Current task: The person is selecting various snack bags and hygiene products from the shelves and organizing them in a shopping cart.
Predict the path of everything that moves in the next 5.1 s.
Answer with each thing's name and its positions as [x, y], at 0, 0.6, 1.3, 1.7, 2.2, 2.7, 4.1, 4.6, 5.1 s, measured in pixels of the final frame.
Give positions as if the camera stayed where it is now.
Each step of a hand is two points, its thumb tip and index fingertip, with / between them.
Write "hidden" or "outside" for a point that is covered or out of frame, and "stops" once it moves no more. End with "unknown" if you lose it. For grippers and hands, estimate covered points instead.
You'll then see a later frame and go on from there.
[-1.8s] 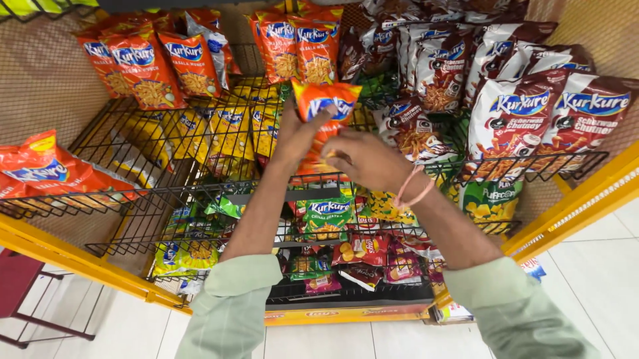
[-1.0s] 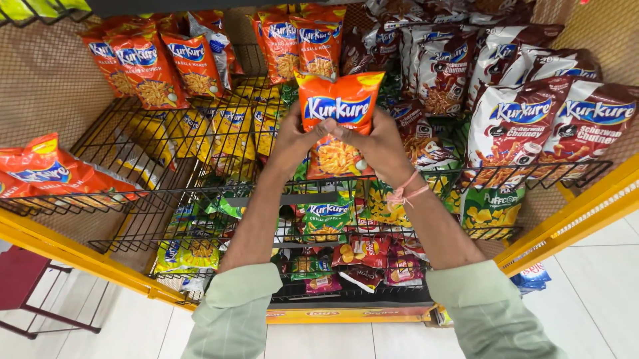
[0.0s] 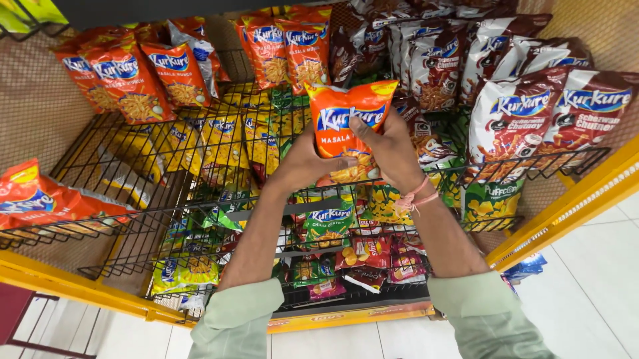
orange Kurkure Masala Munch bag: [348, 132] [344, 136] [319, 138] [311, 141] [322, 141] [297, 153] [90, 191] stops
orange Kurkure Masala Munch bag: [42, 204] [42, 204] [42, 204] [42, 204] [42, 204] [42, 204] [42, 204] [42, 204] [58, 197]
left hand: [353, 163]/[345, 123] [347, 154]/[335, 123] [321, 129]/[307, 112] [308, 122]/[293, 104] [316, 123]/[292, 85] [277, 125]/[279, 114] [83, 158]/[85, 156] [94, 166]/[90, 165] [63, 213]/[40, 153]
right hand: [353, 121]/[352, 106] [344, 138]/[350, 108] [328, 168]/[328, 127] [322, 170]/[322, 135] [320, 177]/[313, 138] [308, 178]/[304, 141] [141, 205]/[136, 169] [134, 209]/[137, 182] [125, 208]/[127, 164]

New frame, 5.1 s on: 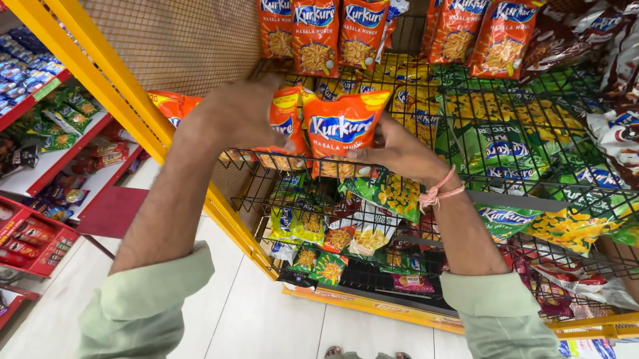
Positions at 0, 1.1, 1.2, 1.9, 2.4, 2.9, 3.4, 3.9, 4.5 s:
orange Kurkure Masala Munch bag: [277, 130] [278, 135] [279, 133] [285, 132] [285, 134] [285, 130] [287, 131] [266, 142] [266, 142]
left hand: [285, 146]/[274, 83] [299, 130]/[294, 98] [299, 115]/[293, 101] [282, 144]/[275, 112] [287, 135]/[277, 113] [292, 134]/[290, 84] [301, 134]/[298, 87] [354, 189]/[363, 166] [427, 236]/[430, 228]
right hand: [348, 156]/[347, 112] [348, 155]/[341, 126] [350, 150]/[341, 120] [347, 149]/[339, 124] [349, 152]/[342, 129] [351, 151]/[361, 100] [352, 151]/[351, 111] [391, 178]/[424, 129] [496, 268]/[512, 254]

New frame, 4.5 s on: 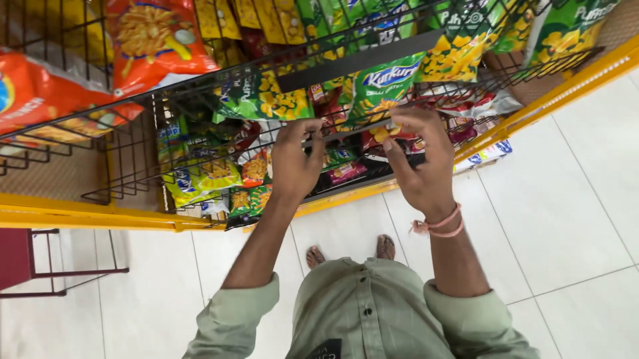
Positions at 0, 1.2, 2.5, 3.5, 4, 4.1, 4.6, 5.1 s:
green Kurkure Chilli Chatka bag: [384, 88] [401, 113] [237, 147] [188, 132] [191, 123] [195, 120] stops
green Kurkure Puffcorn bag: [262, 97] [262, 97] [262, 97] [262, 97] [262, 97] [262, 97] [270, 99] [362, 131]
left hand: [317, 134]/[318, 123] [365, 137]/[380, 104] [229, 167]/[205, 139] [184, 154]/[137, 129] [221, 136]/[202, 123] [243, 123]/[235, 115] [270, 100]/[248, 94] [337, 139]/[311, 95]
right hand: [387, 140]/[395, 120] [416, 122]/[418, 104] [258, 160]/[254, 138] [214, 161]/[206, 120] [270, 147]/[269, 118] [289, 139]/[296, 117] [308, 148]/[315, 111] [398, 89]/[356, 105]

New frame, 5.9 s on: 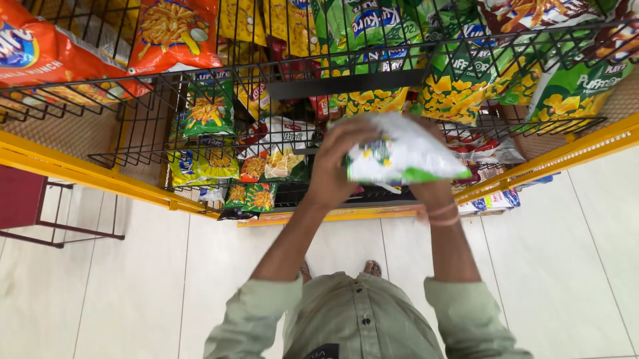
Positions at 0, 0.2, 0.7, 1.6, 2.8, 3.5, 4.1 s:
green Kurkure Puffcorn bag: [401, 152] [391, 108] [377, 109] [377, 98] [378, 81] [375, 75] [375, 75]
green Kurkure Puffcorn bag: [375, 82] [375, 82] [375, 82] [375, 82] [356, 18] [281, 174] [380, 161]
left hand: [376, 164]/[376, 132] [364, 129]/[354, 104] [360, 132]/[353, 105] [370, 121]/[345, 84] [320, 39]/[323, 38] [248, 123]/[251, 117] [309, 164]/[339, 161]
right hand: [394, 161]/[399, 141] [396, 129]/[398, 120] [376, 129]/[392, 97] [370, 126]/[418, 92] [346, 106]/[358, 74] [376, 130]/[364, 121] [381, 194]/[390, 172]

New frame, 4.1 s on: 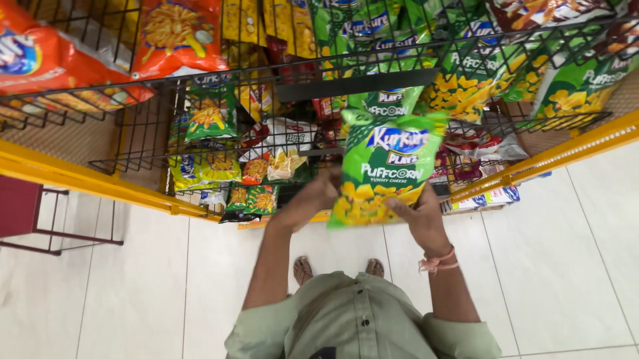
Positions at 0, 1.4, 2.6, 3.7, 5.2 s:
green Kurkure Puffcorn bag: [387, 168] [388, 117] [386, 109] [386, 110] [401, 114]
left hand: [316, 172]/[345, 167] [365, 143]/[354, 128] [378, 110]/[357, 96] [372, 121]/[352, 97] [414, 167]/[381, 145]
right hand: [388, 200]/[396, 177] [388, 137]/[393, 116] [400, 94]/[426, 77] [401, 96]/[418, 68] [412, 168]/[427, 133]

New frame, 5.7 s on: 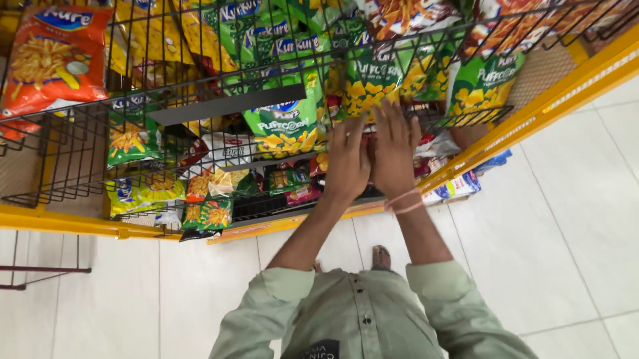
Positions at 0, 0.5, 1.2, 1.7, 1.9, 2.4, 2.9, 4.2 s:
green Kurkure Puffcorn bag: [372, 78] [375, 75] [369, 96] [356, 98] [355, 100] [355, 101] [351, 97] [342, 104]
left hand: [360, 143]/[363, 114] [369, 106]/[338, 80] [375, 111]/[345, 98] [353, 104]/[329, 99] [352, 105]/[321, 92] [345, 109]/[320, 94] [348, 113]/[330, 99] [479, 97]/[447, 63]
right hand: [375, 141]/[377, 106] [379, 109]/[405, 67] [380, 112]/[386, 95] [368, 117]/[369, 100] [369, 113]/[373, 89] [372, 120]/[370, 103] [375, 111]/[383, 86] [482, 115]/[498, 84]

